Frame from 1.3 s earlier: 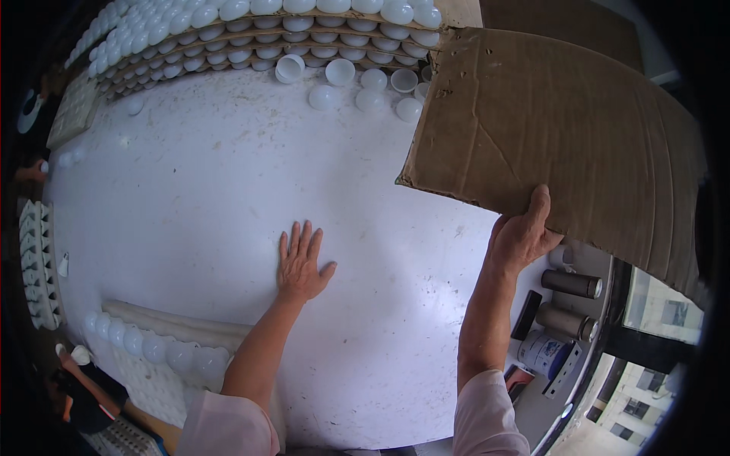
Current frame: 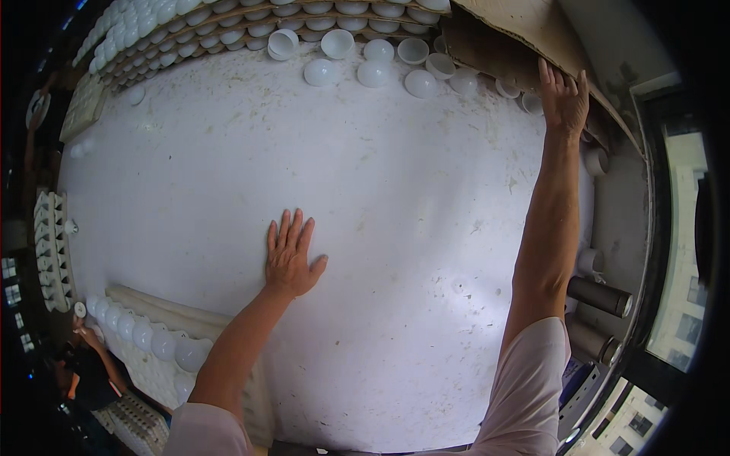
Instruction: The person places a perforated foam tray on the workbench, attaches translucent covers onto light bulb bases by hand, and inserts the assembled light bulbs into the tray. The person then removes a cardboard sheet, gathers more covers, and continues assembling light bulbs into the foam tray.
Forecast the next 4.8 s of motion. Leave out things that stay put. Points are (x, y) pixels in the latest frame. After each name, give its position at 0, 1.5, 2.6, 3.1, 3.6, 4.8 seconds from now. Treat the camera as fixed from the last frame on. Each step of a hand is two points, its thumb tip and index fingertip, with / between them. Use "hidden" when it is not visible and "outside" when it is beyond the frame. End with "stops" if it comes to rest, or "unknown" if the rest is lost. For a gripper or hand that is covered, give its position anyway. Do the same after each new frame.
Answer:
brown cardboard sheet: (547, 40) (523, 49) stops
translucent bulb cover: (283, 44) (283, 44) (268, 132) (303, 165) stops
translucent bulb cover: (338, 44) (353, 60) (281, 194) stops
translucent bulb cover: (321, 73) (313, 90) (236, 248) stops
translucent bulb cover: (374, 74) (295, 130) (218, 272) stops
translucent bulb cover: (379, 52) (355, 122) (271, 229) stops
left hand: (317, 257)/(306, 220) (335, 267)/(336, 235) stops
right hand: (564, 71)/(554, 58) (334, 57)/(346, 41) (277, 147)/(272, 134) (407, 56)/(406, 38) (411, 53)/(409, 47) (427, 42)/(441, 52)

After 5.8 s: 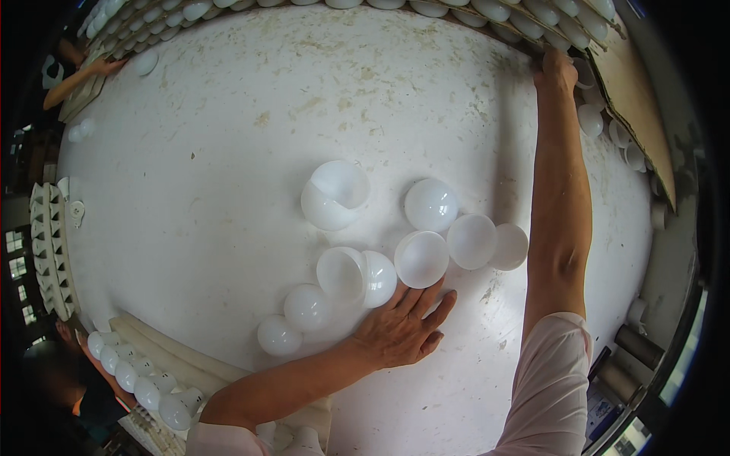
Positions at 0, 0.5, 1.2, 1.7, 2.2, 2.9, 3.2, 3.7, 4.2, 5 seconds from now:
stack of cardboard layers with bulb covers: (354, 3) (348, 9) (339, 17) (310, 66) (297, 104) (293, 50) (340, 18) (323, 45) (348, 65) (482, 236)
perforated white foam tray: (188, 374) (188, 374) (188, 374) (188, 374) (188, 374) (241, 352) (227, 335) (212, 371) (206, 372) (220, 365)
left hand: (439, 337)/(452, 300) (442, 338)/(455, 301) (437, 330)/(451, 291) (391, 401)/(397, 381) (260, 387)/(248, 370) (259, 419)/(261, 405) (250, 411)/(253, 398) (241, 436)/(247, 426) (235, 440)/(242, 429) (225, 435)/(226, 421)
right hand: (548, 45)/(552, 56) (552, 48)/(549, 46) (532, 97)/(528, 98) (501, 244)/(496, 249) (483, 310)/(474, 313) (495, 283)/(482, 283) (478, 299)/(470, 290) (446, 356)/(441, 341) (485, 363)/(477, 359) (536, 433)/(540, 421)

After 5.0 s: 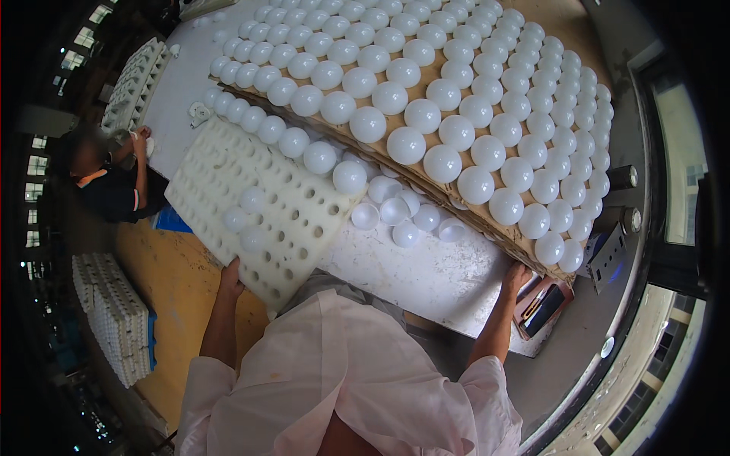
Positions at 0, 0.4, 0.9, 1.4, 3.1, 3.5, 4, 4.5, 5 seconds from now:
stack of cardboard layers with bulb covers: (439, 103) (432, 91) (299, 87) stops
perforated white foam tray: (260, 205) (261, 200) (269, 204) (271, 204) (280, 194) (279, 196) (278, 198) (271, 198) (273, 195)
blue stool with white cushion: hidden hidden hidden hidden (304, 320) (296, 312) (306, 294) hidden hidden
translucent bulb cover: (364, 215) (364, 215) (364, 215) (364, 215) (364, 215) (364, 215) (364, 215) (364, 215) (367, 235)
left hand: (242, 255)/(246, 252) (245, 245)/(249, 239) (257, 246)/(267, 241) (201, 242)/(202, 236) (192, 208)/(206, 212) (195, 207)/(208, 210) (200, 211)/(215, 213) (199, 215)/(212, 214) (174, 174)/(174, 169)
right hand: (522, 256)/(522, 248) (512, 243)/(504, 244) (500, 253)/(500, 247) (335, 284)/(350, 269) (331, 343)/(333, 346) (312, 322)/(320, 326) (289, 295)/(300, 297) (361, 316)/(367, 313) (397, 273)/(403, 270)

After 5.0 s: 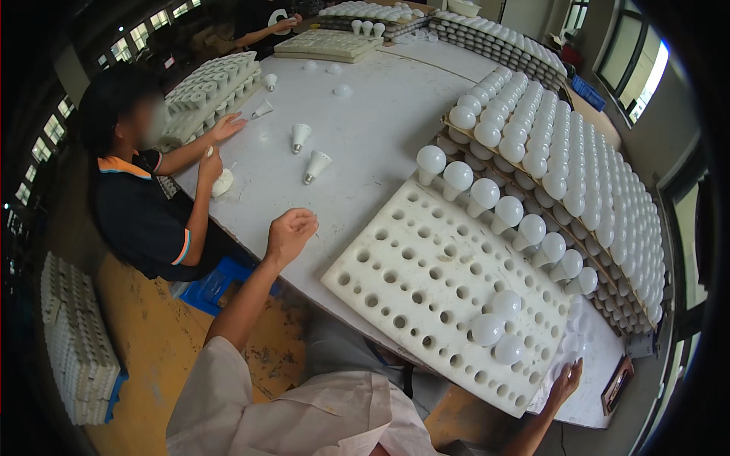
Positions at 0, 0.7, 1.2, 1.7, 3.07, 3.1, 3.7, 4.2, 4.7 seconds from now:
translucent bulb cover: (547, 358) (535, 377) (512, 394) (473, 383) (434, 387) (434, 387) (422, 388) (428, 382) (434, 198)
white LED bulb base: (316, 166) (308, 186) (419, 345) (436, 372) (413, 376) (413, 376) (407, 373) (417, 293) (422, 205)
left hand: (316, 223)/(312, 216) (313, 188)/(310, 180) (396, 369)/(420, 341) (420, 399)/(440, 382) (409, 396)/(419, 379) (409, 396)/(420, 378) (416, 393)/(407, 386) (423, 386)/(420, 375) outside/(353, 445)
right hand: (566, 368)/(571, 363) (515, 372)/(546, 361) (516, 412)/(538, 372) (471, 405)/(486, 359) (409, 400)/(431, 358) (409, 399)/(430, 359) (408, 396)/(412, 368) (410, 387)/(416, 366) (427, 214)/(435, 179)

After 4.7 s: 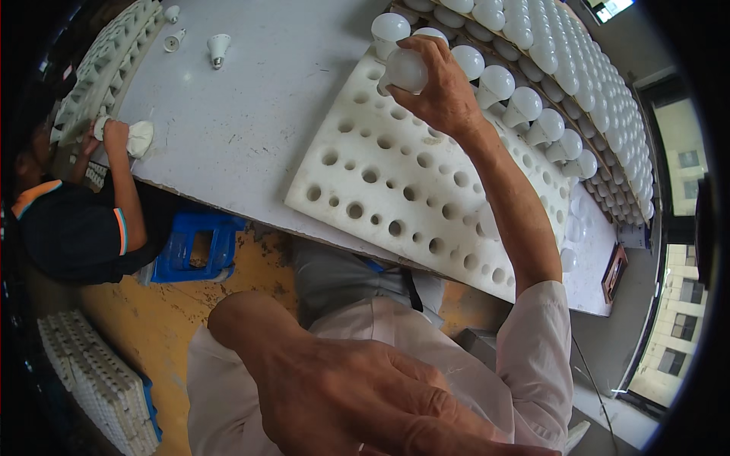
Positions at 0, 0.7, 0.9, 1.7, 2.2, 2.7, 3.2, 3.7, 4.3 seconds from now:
translucent bulb cover: (406, 70) (385, 53) stops
translucent bulb cover: (492, 220) (492, 220) (491, 222) (491, 230) (519, 215) (490, 235) (485, 238) (456, 255) (461, 275)
white LED bulb base: hidden (132, 97) (132, 97) (317, 28) (259, 68) (442, 219) (449, 231) (438, 248) (442, 259)
left hand: outside (185, 382)/(197, 387) (354, 245)/(263, 167) (320, 42)/(308, 27) (254, 71)/(269, 70) (426, 253)/(433, 223) (433, 263)/(436, 235) (422, 276)/(415, 252) (442, 290)/(426, 262)
right hand: (400, 90)/(405, 46) (459, 160)/(459, 118) (486, 219)/(494, 181) (474, 247)/(490, 215) (511, 239)/(522, 191) (470, 263)/(489, 206) (460, 266)/(479, 210) (428, 277)/(444, 221) (434, 278)/(445, 257)

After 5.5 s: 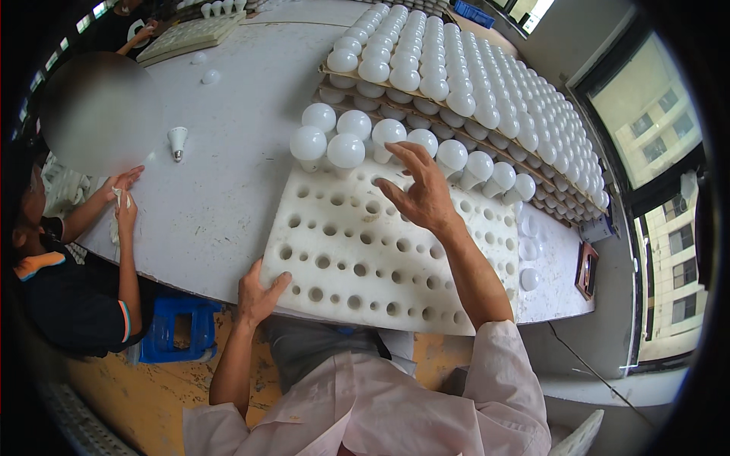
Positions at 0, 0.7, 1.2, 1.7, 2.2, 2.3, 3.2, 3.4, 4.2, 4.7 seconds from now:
perforated white foam tray: (390, 249) (406, 251) stops
translucent bulb cover: hidden (471, 246) (490, 266) (433, 262) (416, 281) (414, 284) (400, 294) (399, 293) (409, 301) (404, 310)
white LED bulb base: (177, 142) (177, 142) (303, 181) (336, 258) (379, 287) (378, 287) (378, 293) (378, 291) (388, 300) (384, 304)
left hand: (289, 275)/(281, 260) (257, 201)/(255, 166) (295, 196)/(292, 170) (344, 286)/(348, 255) (380, 316)/(378, 290) (381, 318)/(377, 290) (386, 320)/(374, 295) (390, 316)/(378, 292) (398, 316)/(383, 294) (396, 329)/(375, 303)
right hand: (385, 187)/(394, 149) (466, 259)/(481, 229) (504, 272)/(495, 242) (423, 293)/(426, 241) (406, 311)/(408, 260) (404, 313)/(405, 263) (389, 317)/(388, 269) (386, 313)/(385, 269) (394, 310)/(389, 292) (388, 314)/(385, 300)

